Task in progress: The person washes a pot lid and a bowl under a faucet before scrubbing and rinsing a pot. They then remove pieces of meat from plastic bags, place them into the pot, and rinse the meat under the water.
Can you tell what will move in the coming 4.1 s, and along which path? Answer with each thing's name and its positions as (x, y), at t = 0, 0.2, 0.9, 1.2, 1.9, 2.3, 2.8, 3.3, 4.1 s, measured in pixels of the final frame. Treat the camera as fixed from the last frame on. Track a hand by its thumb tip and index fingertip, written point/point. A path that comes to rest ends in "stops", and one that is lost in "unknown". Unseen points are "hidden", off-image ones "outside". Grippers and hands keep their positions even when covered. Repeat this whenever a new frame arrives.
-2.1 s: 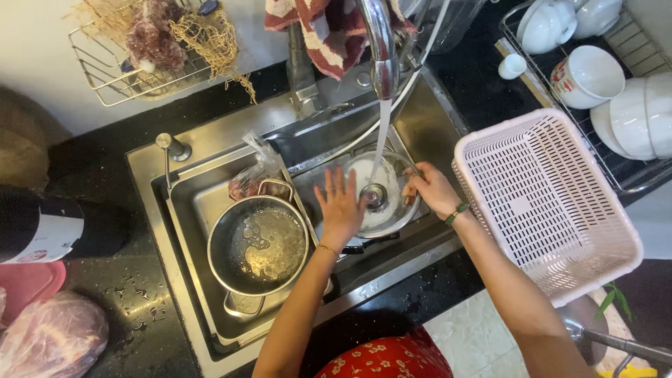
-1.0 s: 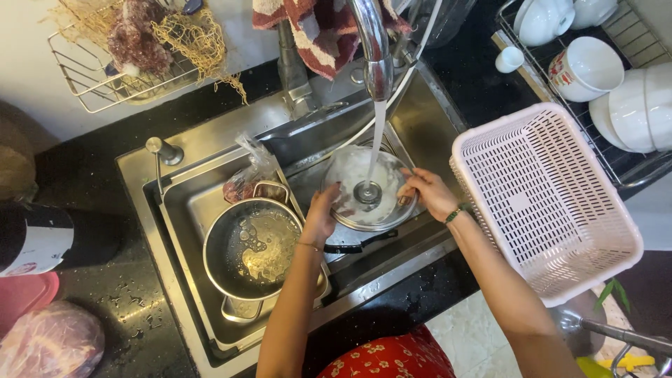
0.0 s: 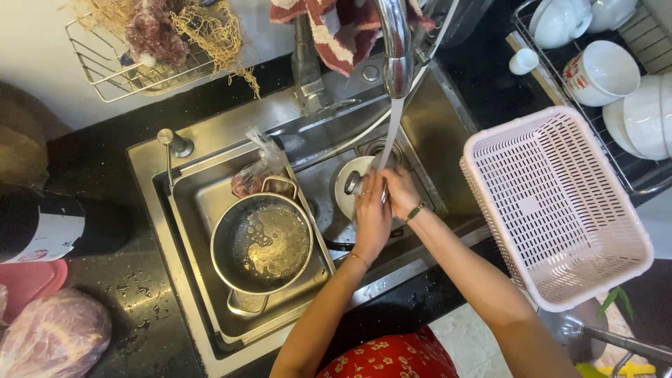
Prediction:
glass pot lid: (370, 184) (369, 179) (383, 183) (373, 181) (361, 183) (382, 188) (381, 186) (371, 177) (364, 167)
left hand: (385, 200)/(377, 170) (390, 205)/(382, 175) (358, 187)/(357, 184) (334, 180)/(336, 184) (325, 186)/(325, 187) (354, 180)/(362, 180) (345, 184)/(351, 175) (330, 174)/(344, 169) (324, 171)/(333, 161)
right hand: (382, 171)/(377, 166) (390, 173)/(384, 169) (414, 172)/(403, 166) (417, 165)/(400, 165) (395, 157)/(386, 167) (400, 162)/(403, 166) (391, 219)/(389, 206) (349, 202)/(341, 188) (371, 218)/(376, 209)

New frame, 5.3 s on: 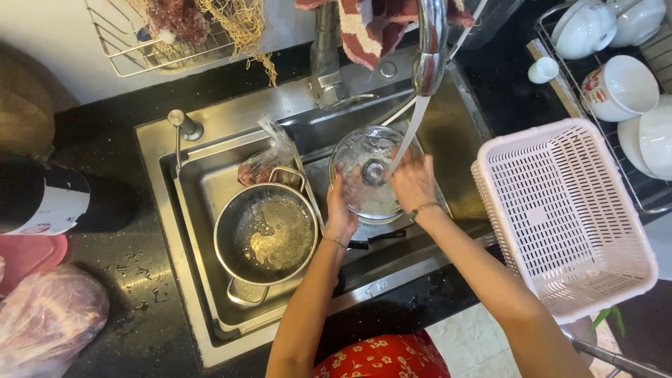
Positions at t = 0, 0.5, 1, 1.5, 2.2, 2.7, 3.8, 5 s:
glass pot lid: (375, 172) (382, 176) (372, 177) (385, 166) (384, 183) (392, 178) (378, 165) (370, 168)
left hand: (338, 174)/(344, 164) (348, 182)/(358, 175) (344, 175)/(337, 167) (352, 166)/(344, 165) (351, 181)/(347, 170) (361, 186)/(360, 175) (364, 173)/(368, 160) (363, 158)/(367, 155)
right hand: (388, 173)/(396, 151) (414, 163)/(432, 132) (405, 181)/(405, 179) (427, 167)/(430, 160) (425, 176)/(419, 171) (431, 166)/(428, 163) (393, 195)/(386, 175) (419, 157)/(418, 151)

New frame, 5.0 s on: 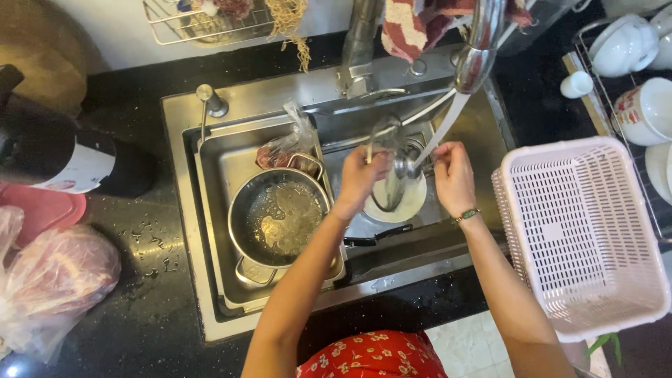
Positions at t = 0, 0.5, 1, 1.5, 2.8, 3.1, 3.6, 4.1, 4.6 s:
glass pot lid: (390, 164) (246, 198) (140, 305) (136, 317) (179, 294) stops
large white bowl: (396, 192) (396, 192) (387, 187) (388, 180) (397, 186) (401, 196) (417, 187) (406, 161) (422, 177)
left hand: (384, 153)/(388, 150) (200, 224)/(209, 214) (112, 318)/(115, 319) (133, 327)/(133, 325) (174, 329)/(139, 317) (378, 198)/(365, 179) (389, 149)/(395, 152) (372, 174)/(393, 167) (385, 164)/(399, 169)
right hand: (441, 158)/(442, 152) (385, 186)/(382, 184) (386, 225)/(388, 224) (381, 213)/(385, 209) (402, 165)/(400, 166) (405, 174)/(403, 182) (451, 169)/(437, 172) (429, 151)/(422, 155) (395, 205)/(405, 193)

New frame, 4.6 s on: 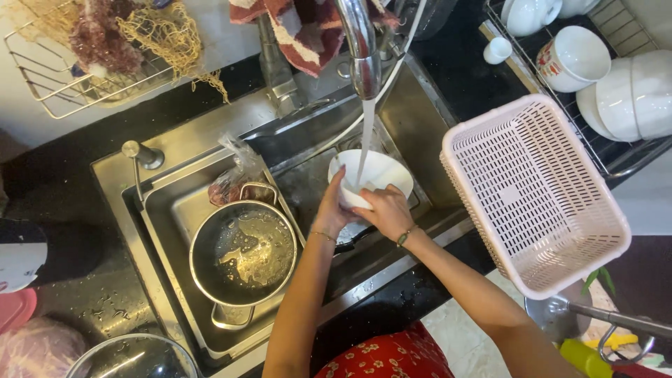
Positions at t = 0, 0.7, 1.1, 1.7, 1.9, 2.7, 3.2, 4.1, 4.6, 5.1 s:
large white bowl: (371, 180) (380, 188) (359, 178) (375, 173) (372, 187) (367, 176) (343, 201) (344, 197) (374, 177) (377, 177)
steel pot with two handles: (244, 253) (244, 253) (244, 253) (244, 253) (244, 253) (244, 253) (244, 253) (244, 253) (241, 252) (224, 259)
left hand: (338, 173)/(354, 173) (345, 188)/(365, 191) (330, 182)/(321, 150) (341, 182)/(354, 180) (330, 179)/(344, 184) (333, 185)/(341, 179) (310, 192)/(296, 179) (273, 249)/(250, 231) (217, 314)/(224, 307) (181, 336)/(201, 326)
right hand: (354, 212)/(361, 198) (407, 157)/(411, 142) (384, 170)/(378, 160) (418, 155)/(420, 133) (416, 171)/(410, 179) (410, 158)/(410, 132) (370, 198)/(364, 180) (385, 190)/(372, 189) (415, 183)/(399, 174) (419, 181)/(402, 172)

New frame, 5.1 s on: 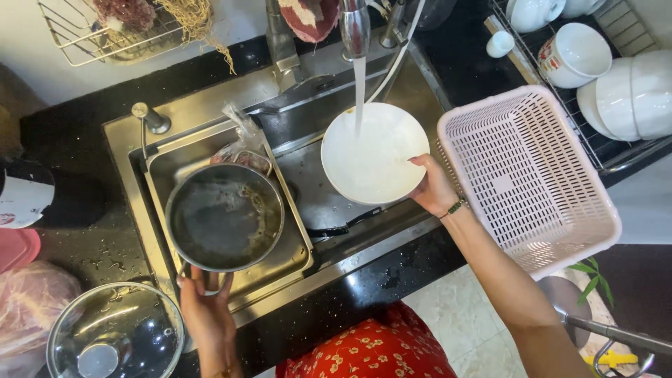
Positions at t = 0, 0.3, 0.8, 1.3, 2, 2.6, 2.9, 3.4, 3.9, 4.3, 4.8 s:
large white bowl: (375, 153) (388, 151) (419, 118) (422, 79) (567, 55) outside outside outside outside (639, 86) (639, 86)
steel pot with two handles: (225, 217) (260, 196) (342, 171) (358, 161) (347, 151) (354, 163) (361, 167) (355, 163) (355, 167) (353, 174) (341, 179)
left hand: (178, 278)/(197, 272) (199, 252)/(212, 242) (330, 157)/(319, 155) (359, 157)/(355, 153) (361, 149)/(360, 133) (362, 144)/(356, 132) (344, 146)/(335, 141) (327, 157)/(322, 154) (318, 166)/(318, 165) (309, 175)/(312, 172) (286, 189)/(295, 185)
right hand: (414, 159)/(400, 151) (435, 151)/(416, 139) (469, 100)/(442, 98) (444, 68)/(464, 20) (521, 115)/(550, 68) (611, 118)/(657, 78) (623, 118)/outside (628, 119)/outside (630, 109)/outside (468, 126)/(462, 117) (392, 137)/(388, 129)

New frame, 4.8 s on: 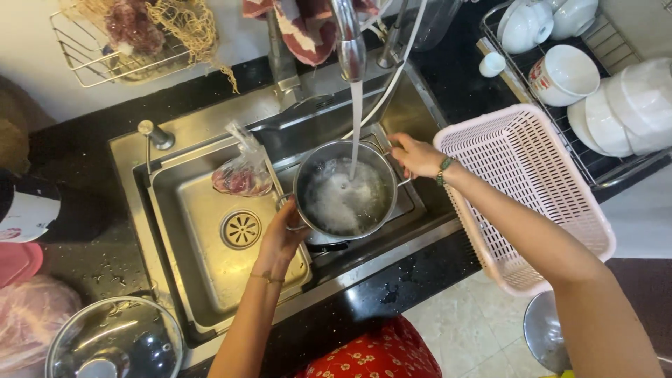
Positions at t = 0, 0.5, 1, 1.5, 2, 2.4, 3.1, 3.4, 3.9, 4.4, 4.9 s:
steel pot with two handles: (344, 190) (318, 186) (320, 169) (342, 158) (349, 152) (360, 149) (297, 200) (283, 210) (270, 217) (271, 220) (267, 217)
dark red scrubbing pad: (132, 26) (132, 26) (132, 26) (132, 26) (132, 26) (132, 26) (132, 26) (132, 26) (132, 26) (147, 25) (162, 5)
left hand: (292, 200)/(300, 197) (280, 231)/(286, 230) (288, 220)/(294, 217) (322, 195)/(309, 181) (345, 191)/(339, 194) (346, 199)/(345, 197) (230, 215)/(240, 210) (225, 225)/(229, 224) (217, 235)/(222, 231) (221, 234)/(223, 236) (215, 233)/(211, 247)
right hand: (395, 150)/(390, 142) (348, 121)/(332, 118) (343, 102)/(330, 93) (372, 115)/(373, 108) (383, 126)/(385, 118) (395, 124)/(397, 116) (352, 155)/(346, 149) (330, 164)/(329, 157) (267, 141)/(268, 115) (124, 40)/(110, 7) outside

